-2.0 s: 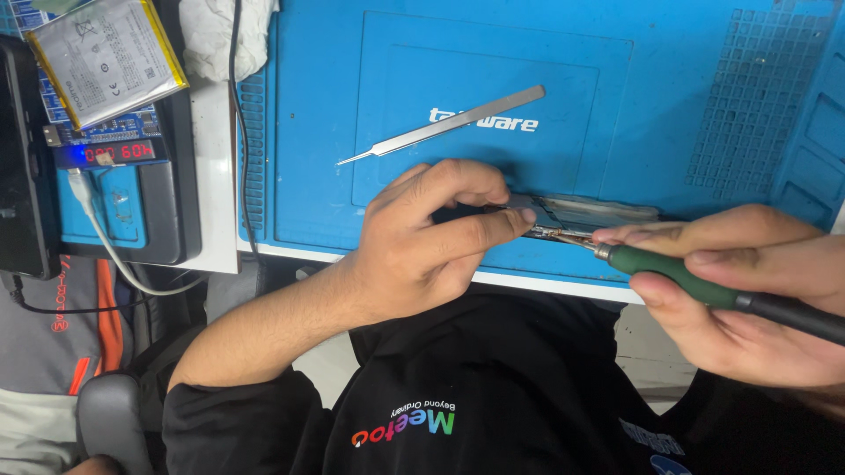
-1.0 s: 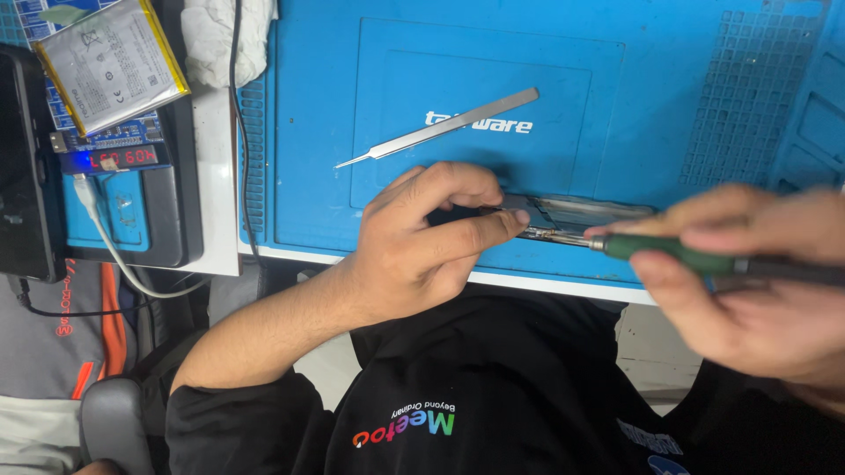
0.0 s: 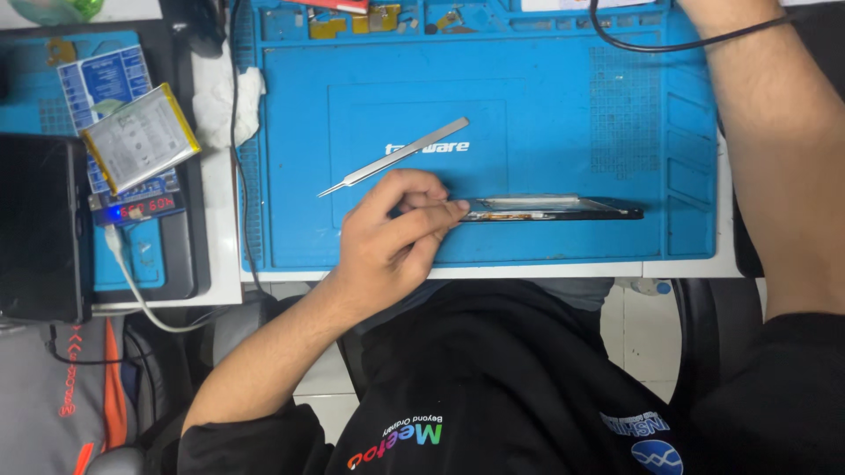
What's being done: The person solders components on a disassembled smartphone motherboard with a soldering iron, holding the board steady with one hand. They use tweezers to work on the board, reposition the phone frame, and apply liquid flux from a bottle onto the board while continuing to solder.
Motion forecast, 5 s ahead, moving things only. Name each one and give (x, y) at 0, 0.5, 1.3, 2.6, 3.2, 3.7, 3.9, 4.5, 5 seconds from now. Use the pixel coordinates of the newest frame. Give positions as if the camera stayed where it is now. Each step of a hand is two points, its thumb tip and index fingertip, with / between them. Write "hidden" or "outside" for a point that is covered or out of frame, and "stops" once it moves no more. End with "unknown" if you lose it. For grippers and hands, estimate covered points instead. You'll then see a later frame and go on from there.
green-handled soldering iron: (652, 128) (670, 52) (617, 156) (622, 173) (698, 121) (672, 100) (634, 170) (597, 176) (593, 173)
small flux bottle with white cap: hidden (599, 135) (546, 208) (548, 214) (607, 166) (601, 65) stops
disassembled smartphone frame: (535, 208) (525, 214) (502, 213) (501, 215) (518, 219) (524, 216) (519, 216) stops
right hand: (648, 75)/(659, 45) (581, 176)/(565, 140) (567, 232)/(584, 204) (579, 238)/(589, 208) (599, 179)/(593, 152) (655, 142)/(646, 120) (607, 193)/(608, 163) (570, 196)/(578, 157) (570, 197)/(578, 159)

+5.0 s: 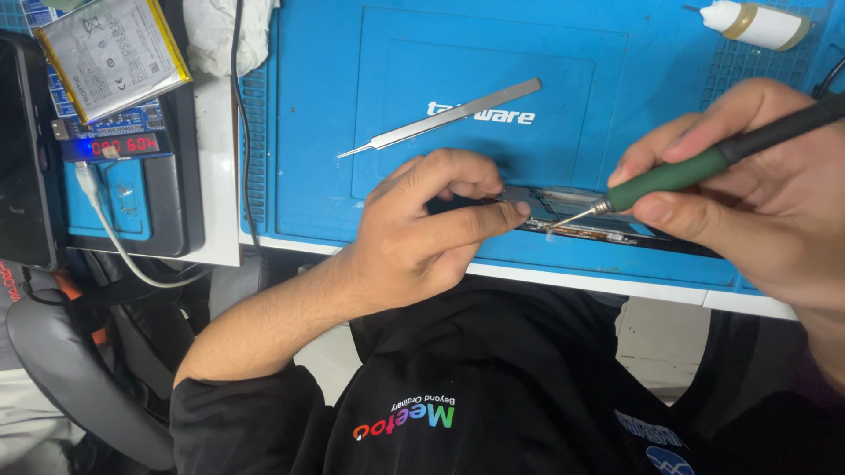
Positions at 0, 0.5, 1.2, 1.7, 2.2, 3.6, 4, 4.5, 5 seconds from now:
green-handled soldering iron: (689, 172) (685, 166) (683, 165) (677, 158) (676, 163) (685, 180) (684, 180) (684, 180) (685, 189)
right hand: (648, 195)/(675, 150) (647, 196)/(667, 151) (645, 194)/(668, 150) (644, 187)/(659, 142) (645, 188)/(666, 143) (645, 196)/(680, 147) (648, 195)/(680, 148) (647, 197)/(678, 149) (645, 206)/(682, 154)

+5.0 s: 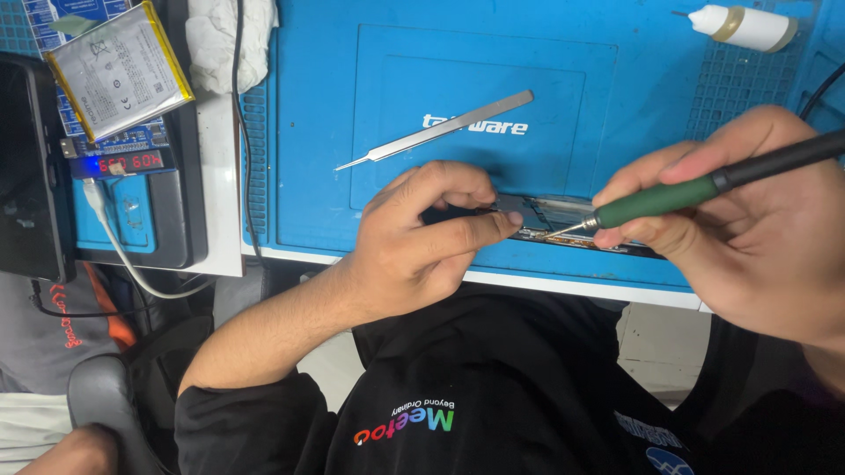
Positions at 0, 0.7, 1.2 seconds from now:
left hand: (490, 225)/(514, 223) (493, 221)/(515, 221) (475, 233)/(497, 232)

